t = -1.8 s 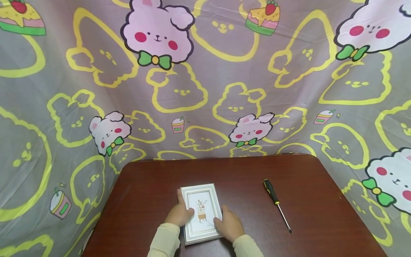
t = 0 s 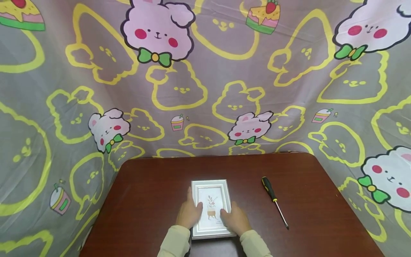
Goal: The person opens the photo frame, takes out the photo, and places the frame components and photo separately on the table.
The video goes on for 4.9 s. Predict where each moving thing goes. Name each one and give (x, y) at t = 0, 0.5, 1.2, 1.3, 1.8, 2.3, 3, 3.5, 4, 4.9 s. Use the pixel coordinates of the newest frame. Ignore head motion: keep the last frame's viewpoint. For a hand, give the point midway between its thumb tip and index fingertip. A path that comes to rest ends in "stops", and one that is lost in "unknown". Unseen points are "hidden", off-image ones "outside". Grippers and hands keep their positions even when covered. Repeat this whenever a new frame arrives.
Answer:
white photo frame: (211, 208) (213, 210) (209, 193) (209, 187) (197, 172) (193, 173) stops
left hand: (194, 196) (196, 196) (194, 192) (194, 191) (183, 178) (182, 179) (177, 195) (201, 211) (202, 215) (209, 205)
right hand: (226, 208) (227, 209) (224, 195) (223, 189) (210, 173) (207, 176) (226, 191) (221, 209) (222, 213) (229, 200)

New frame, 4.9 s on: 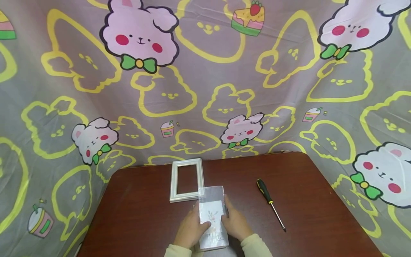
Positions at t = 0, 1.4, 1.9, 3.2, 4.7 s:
clear plastic pane: (213, 216) (223, 177) stops
flower photo print: (212, 226) (212, 226) (212, 226) (211, 220) (188, 231)
left hand: (204, 212) (218, 186) (219, 185) (196, 219) (176, 236)
right hand: (224, 206) (232, 185) (233, 186) (222, 220) (202, 234)

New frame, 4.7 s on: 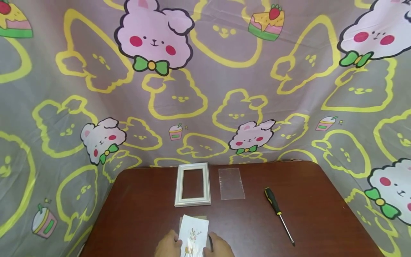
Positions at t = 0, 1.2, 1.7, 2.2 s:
flower photo print: (193, 238) (236, 237) stops
left hand: (180, 242) (223, 244) (226, 244) unknown
right hand: (206, 242) (250, 237) (251, 235) unknown

